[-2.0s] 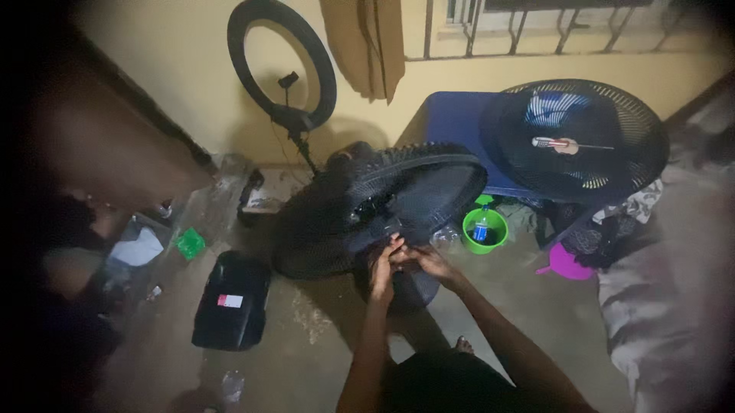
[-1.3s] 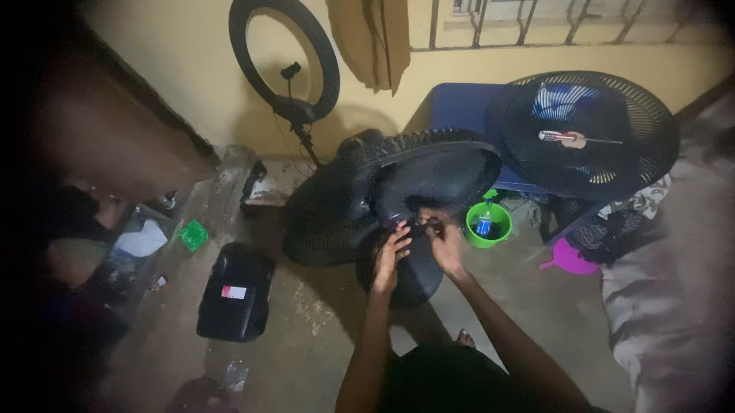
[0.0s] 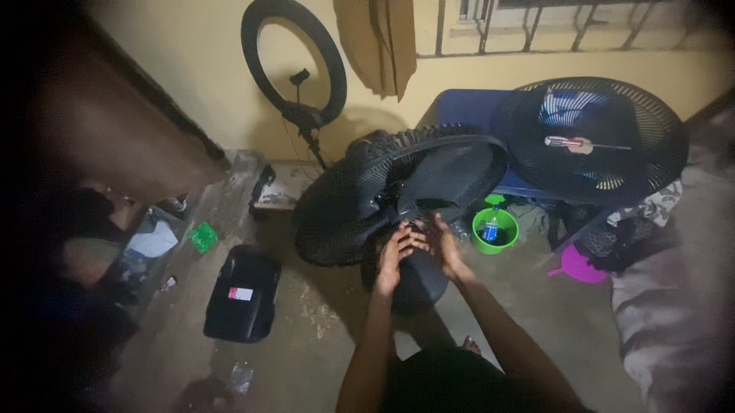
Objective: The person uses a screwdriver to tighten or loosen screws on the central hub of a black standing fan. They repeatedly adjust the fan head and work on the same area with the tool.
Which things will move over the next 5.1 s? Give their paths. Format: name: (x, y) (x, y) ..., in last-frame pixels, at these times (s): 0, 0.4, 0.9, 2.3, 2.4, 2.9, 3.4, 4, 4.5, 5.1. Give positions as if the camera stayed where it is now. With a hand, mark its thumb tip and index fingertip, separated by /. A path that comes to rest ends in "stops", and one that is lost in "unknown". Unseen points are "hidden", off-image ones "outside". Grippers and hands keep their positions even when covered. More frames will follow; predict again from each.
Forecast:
black three-blade fan propeller: (407, 216) (406, 213) (397, 218) (390, 216) (394, 216) (394, 210) (398, 215) (399, 222) (403, 226) (450, 238)
left hand: (398, 232)/(408, 226) (403, 229)/(408, 228) (389, 248)/(375, 261) (393, 228)/(404, 226) (393, 227)/(402, 227) (387, 232)/(402, 222) (401, 229)/(382, 204) (396, 230)/(381, 210) (401, 238)/(388, 219) (453, 253)/(443, 238)
right hand: (440, 217)/(424, 214) (460, 212)/(436, 221) (378, 264)/(376, 248) (406, 223)/(400, 213) (403, 222)/(399, 210) (385, 233)/(381, 208) (409, 225)/(416, 197) (403, 230)/(412, 206) (410, 235)/(419, 215) (462, 252)/(474, 226)

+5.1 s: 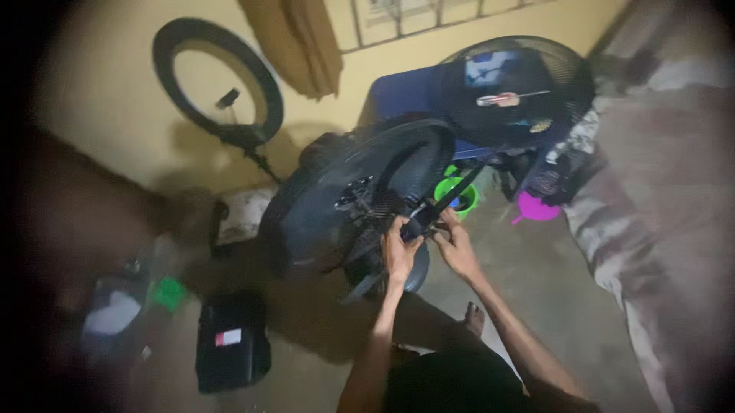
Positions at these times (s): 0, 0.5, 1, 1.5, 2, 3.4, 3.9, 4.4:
black three-blade fan propeller: (418, 223) (527, 202) (550, 171) (547, 125) (520, 107) (519, 100) stops
left hand: (425, 236)/(412, 225) (512, 234)/(513, 207) (525, 176)/(518, 170) (527, 139)/(509, 139) (513, 113)/(509, 119) (525, 90)/(523, 94) (536, 107)/(537, 100) (490, 155)/(490, 146)
right hand: (433, 233)/(437, 206) (518, 213)/(532, 201) (567, 181)/(579, 168) (558, 130)/(566, 127) (530, 110)/(531, 109) (550, 105)/(541, 100) (582, 100)/(561, 95) (527, 144)/(504, 138)

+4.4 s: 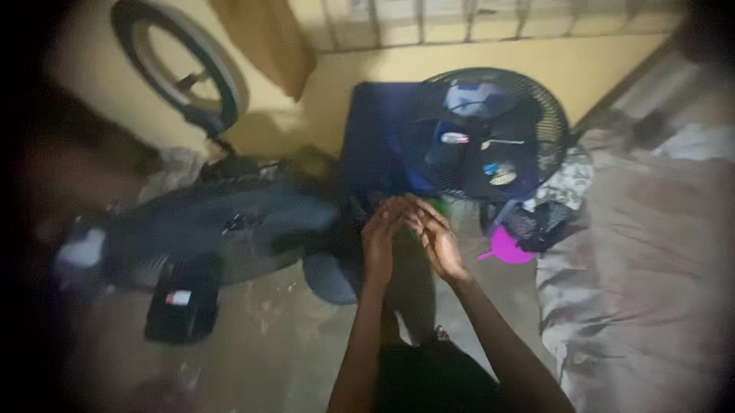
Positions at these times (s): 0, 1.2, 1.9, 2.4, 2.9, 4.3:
screwdriver with stars-and-stripes handle: (471, 140) (471, 140) (471, 140) (471, 140) (471, 140) (472, 175)
left hand: (385, 214)/(395, 202) (269, 252)/(276, 249) (380, 216)/(381, 212) (465, 196)/(462, 192) (459, 180)/(449, 173) (464, 173)/(472, 174)
right hand: (424, 213)/(411, 198) (281, 256)/(281, 254) (392, 217)/(387, 220) (486, 200)/(480, 200) (467, 180)/(464, 172) (470, 196)/(470, 193)

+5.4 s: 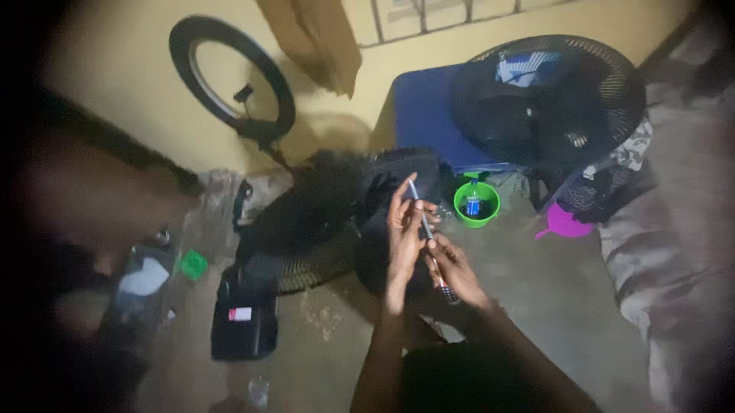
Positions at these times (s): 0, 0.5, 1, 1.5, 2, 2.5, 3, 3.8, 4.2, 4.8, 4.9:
screwdriver with stars-and-stripes handle: (432, 244) (383, 261) (379, 247) (381, 248) (382, 247) (382, 248) (383, 247) (382, 248) (373, 253) (379, 235) (381, 239)
left hand: (423, 203)/(413, 177) (361, 222)/(356, 208) (358, 213)/(352, 199) (359, 215)/(351, 199) (358, 215)/(350, 199) (357, 215)/(349, 201) (356, 215)/(349, 200) (355, 217)/(347, 203) (349, 215)/(345, 206) (358, 206)/(350, 190) (357, 205)/(348, 191)
right hand: (432, 244)/(425, 252) (382, 272)/(377, 245) (380, 260)/(375, 230) (385, 265)/(375, 232) (389, 265)/(376, 231) (384, 260)/(375, 230) (384, 260)/(374, 230) (382, 259)/(373, 232) (374, 250)/(363, 231) (379, 240)/(374, 235) (382, 241)/(380, 235)

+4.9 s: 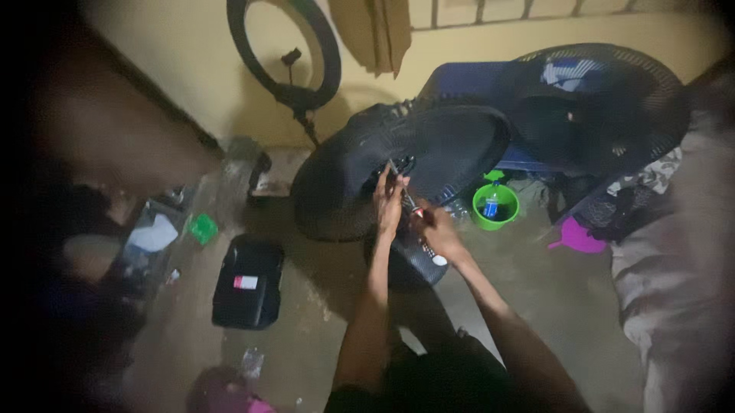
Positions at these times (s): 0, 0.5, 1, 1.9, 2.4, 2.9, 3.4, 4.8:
screwdriver with stars-and-stripes handle: (417, 213) (413, 214) (410, 208) (411, 204) (408, 198) (411, 202) (406, 204) (436, 225)
left hand: (401, 175)/(390, 162) (396, 176)/(400, 171) (397, 177)/(399, 176) (406, 177)/(408, 177) (404, 176)/(406, 167) (398, 179)/(402, 171) (403, 179)/(403, 170) (419, 190)/(410, 175)
right hand: (416, 216)/(414, 211) (420, 215)/(409, 215) (408, 213)/(405, 198) (422, 212)/(411, 199) (427, 208)/(409, 206) (416, 211)/(405, 210) (420, 209)/(400, 215) (450, 230)/(442, 224)

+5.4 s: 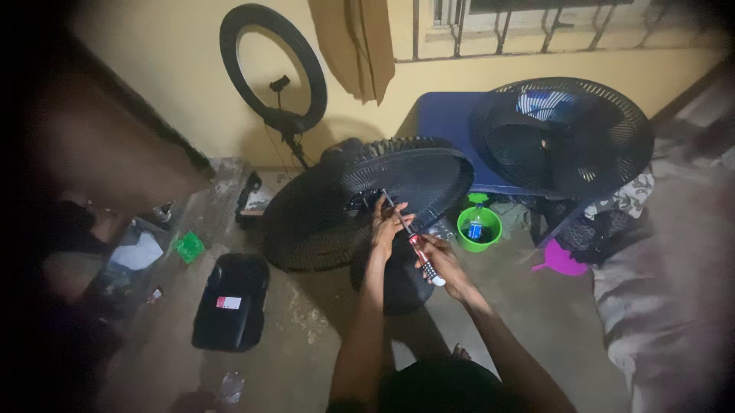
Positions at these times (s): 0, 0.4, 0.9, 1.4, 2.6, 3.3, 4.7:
screwdriver with stars-and-stripes handle: (413, 239) (414, 237) (409, 231) (411, 227) (414, 220) (411, 221) (381, 248)
left hand: (398, 210)/(384, 194) (398, 209)/(383, 193) (396, 207)/(384, 191) (399, 207)/(393, 195) (406, 209)/(408, 201) (407, 211)/(407, 202) (361, 210)/(360, 203)
right hand: (422, 245)/(416, 239) (415, 245)/(411, 235) (418, 241)/(414, 237) (427, 239)/(417, 239) (431, 227)/(421, 224) (422, 231)/(420, 221) (395, 252)/(389, 247)

